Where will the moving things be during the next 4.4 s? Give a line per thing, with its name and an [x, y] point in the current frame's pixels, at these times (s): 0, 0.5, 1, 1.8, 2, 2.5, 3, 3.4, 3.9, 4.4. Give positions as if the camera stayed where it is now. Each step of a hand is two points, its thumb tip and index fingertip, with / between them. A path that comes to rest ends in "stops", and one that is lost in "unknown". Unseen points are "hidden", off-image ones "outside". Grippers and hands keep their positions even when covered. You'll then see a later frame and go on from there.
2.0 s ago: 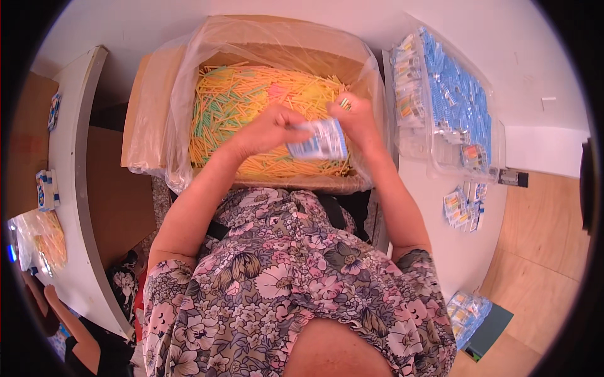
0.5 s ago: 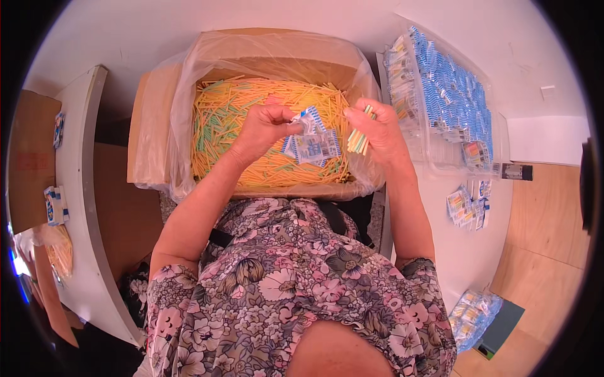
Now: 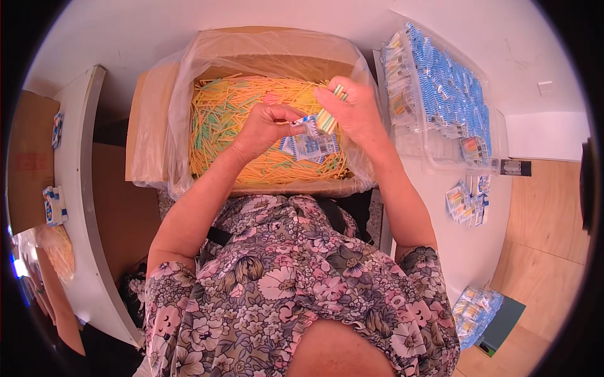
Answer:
blue-and-white plastic packet: [308, 126] [313, 120] [318, 135] [347, 147] [385, 197] [457, 197] stops
blue-and-white plastic packet: [316, 146] [316, 146] [316, 146] [316, 146] [316, 146] [315, 129] [324, 132] [248, 79] [174, 88] [179, 91]
bunch of yellow and green sticks: [330, 111] [317, 121] hidden hidden hidden hidden hidden hidden hidden hidden
left hand: [302, 128]/[307, 121] [302, 125]/[306, 126] [305, 134]/[309, 136] [329, 143]/[336, 142] [300, 145]/[302, 132] [299, 139]/[303, 118] [312, 126]/[309, 125] [238, 80]/[239, 85] [169, 89]/[175, 83] [172, 91]/[178, 87]
right hand: [318, 93]/[327, 103] [327, 96]/[329, 102] [333, 121]/[336, 121] [355, 162]/[362, 148] [397, 195]/[402, 186] [462, 199]/[475, 198] [350, 146]/[359, 135] [264, 108]/[266, 105] [210, 116]/[212, 103] [205, 77]/[192, 76]

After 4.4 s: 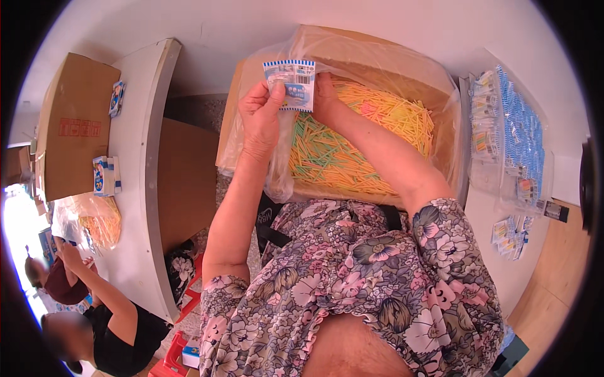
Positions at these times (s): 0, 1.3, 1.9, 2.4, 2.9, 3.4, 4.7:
blue-and-white plastic packet: [290, 86] [291, 89] [361, 171] [366, 140] [367, 134] [372, 133] [378, 149]
bunch of yellow sticks: hidden [332, 87] [368, 140] [409, 131] [395, 158] [409, 143] hidden
left hand: [280, 84]/[285, 81] [278, 86]/[285, 85] [353, 159]/[355, 159] [360, 138]/[359, 137] [362, 129]/[366, 134] [361, 134]/[364, 130] [361, 144]/[364, 142]
right hand: [302, 73]/[283, 68] [324, 95]/[324, 98] [373, 156]/[374, 150] [404, 118]/[402, 124] [383, 148]/[376, 141] [400, 122]/[404, 132] [384, 130]/[391, 129]

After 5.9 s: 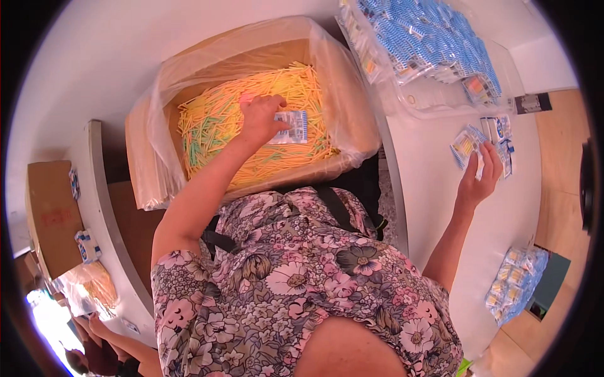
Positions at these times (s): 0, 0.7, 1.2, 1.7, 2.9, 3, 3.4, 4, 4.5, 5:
blue-and-white plastic packet: [288, 127] [252, 154] [240, 159] [235, 157] [224, 149] [223, 152] [221, 155] [225, 151] [213, 140] [236, 119]
bunch of yellow sticks: hidden hidden hidden hidden [195, 132] [200, 128] [196, 129] [201, 124] [265, 152] [278, 109]
left hand: [286, 128]/[283, 106] [244, 154]/[240, 153] [228, 161]/[227, 158] [224, 157]/[221, 156] [211, 146]/[211, 143] [211, 146]/[211, 143] [211, 147]/[214, 144] [214, 144]/[212, 142] [203, 140]/[211, 139] [230, 128]/[232, 125]
right hand: [475, 153]/[483, 145] [253, 115]/[255, 110] [204, 109]/[203, 103] [197, 110]/[189, 103] [191, 116]/[196, 114] [197, 100]/[203, 99] [204, 127]/[212, 125] [186, 136]/[206, 126] [248, 145]/[257, 142] [258, 94]/[266, 101]

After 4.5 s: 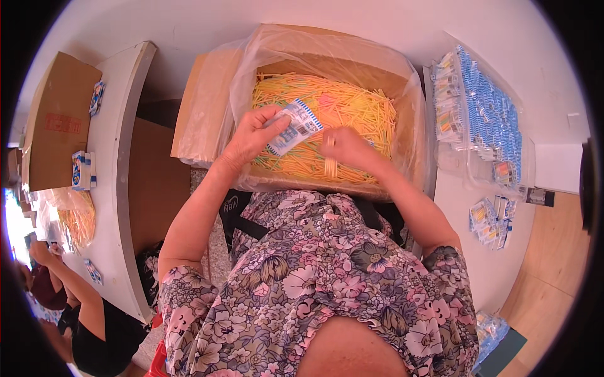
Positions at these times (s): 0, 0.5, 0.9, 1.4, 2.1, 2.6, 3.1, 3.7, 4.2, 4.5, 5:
blue-and-white plastic packet: [293, 126] [324, 118] [342, 131] [359, 128] [476, 217] [482, 215] stops
blue-and-white plastic packet: [349, 150] [349, 150] [349, 150] [349, 150] [349, 150] [352, 149] [357, 145] [349, 140] [299, 141] [305, 141] [301, 135]
bunch of yellow sticks: [331, 158] [381, 132] [374, 117] [363, 131] hidden hidden hidden hidden hidden hidden hidden
left hand: [289, 122]/[295, 124] [323, 124]/[325, 122] [341, 133]/[346, 128] [349, 131]/[354, 130] [325, 142]/[336, 127] [337, 146]/[343, 134] [349, 131]/[349, 129] [339, 141]/[335, 139] [291, 141]/[286, 143] [292, 143]/[287, 143] [282, 138]/[284, 137]
right hand: [320, 145]/[326, 146] [371, 110]/[372, 120] [370, 96]/[373, 107] [379, 103]/[376, 110] [487, 217]/[491, 215] [491, 218]/[498, 214] [407, 169]/[413, 157] [353, 136]/[357, 126] [276, 92]/[278, 90] [281, 91]/[282, 88] [288, 86]/[287, 82]

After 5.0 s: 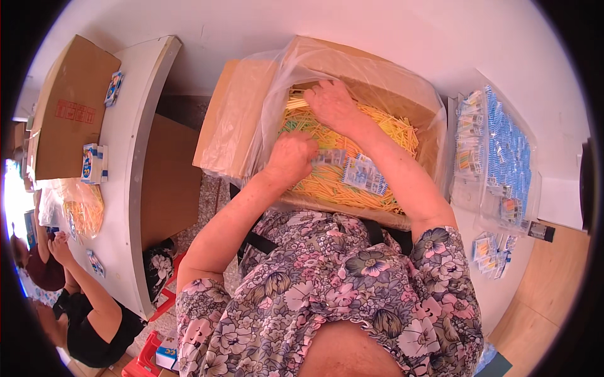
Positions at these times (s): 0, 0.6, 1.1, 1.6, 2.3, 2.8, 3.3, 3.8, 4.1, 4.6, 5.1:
blue-and-white plastic packet: [327, 158] [337, 156] [330, 162] [339, 146] [327, 140] [329, 144] [327, 150] [335, 146] [332, 148] [339, 147] [483, 249]
bunch of yellow sticks: hidden [319, 124] [319, 126] [362, 155] [375, 166] [353, 167] [356, 172] [373, 160] [356, 141] hidden hidden
left hand: [306, 157]/[309, 156] [324, 150]/[324, 147] [327, 154]/[329, 147] [324, 146]/[329, 142] [314, 133]/[317, 135] [320, 140]/[321, 141] [326, 143]/[331, 146] [323, 149]/[327, 144] [325, 152]/[330, 145] [327, 146]/[329, 146] [344, 169]/[355, 158]
right hand: [316, 104]/[316, 100] [327, 123]/[329, 125] [298, 132]/[319, 125] [357, 140]/[361, 144] [364, 147]/[368, 157] [338, 155]/[337, 156] [343, 158]/[345, 163] [358, 142]/[363, 151] [346, 120]/[353, 130] [346, 148]/[356, 146] [490, 253]/[493, 249]

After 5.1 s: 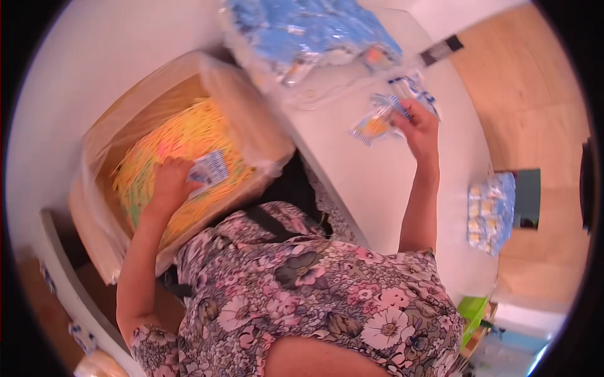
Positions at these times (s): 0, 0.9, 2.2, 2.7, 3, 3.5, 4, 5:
blue-and-white plastic packet: [208, 172] [196, 178] [162, 200] [161, 200] [160, 199] [143, 198] [146, 210] [138, 190]
bunch of yellow sticks: hidden hidden hidden [136, 157] [134, 159] [134, 158] [132, 176] [206, 196]
left hand: [193, 183]/[192, 167] [201, 176]/[202, 168] [169, 202]/[167, 204] [169, 203]/[166, 205] [167, 201]/[166, 203] [149, 192]/[152, 186] [153, 196]/[157, 193] [142, 185]/[148, 188]
right hand: [391, 117]/[390, 110] [212, 171]/[221, 159] [131, 164]/[129, 157] [128, 154]/[129, 158] [123, 155]/[125, 160] [126, 161]/[127, 170] [127, 184]/[127, 184] [193, 194]/[200, 189]

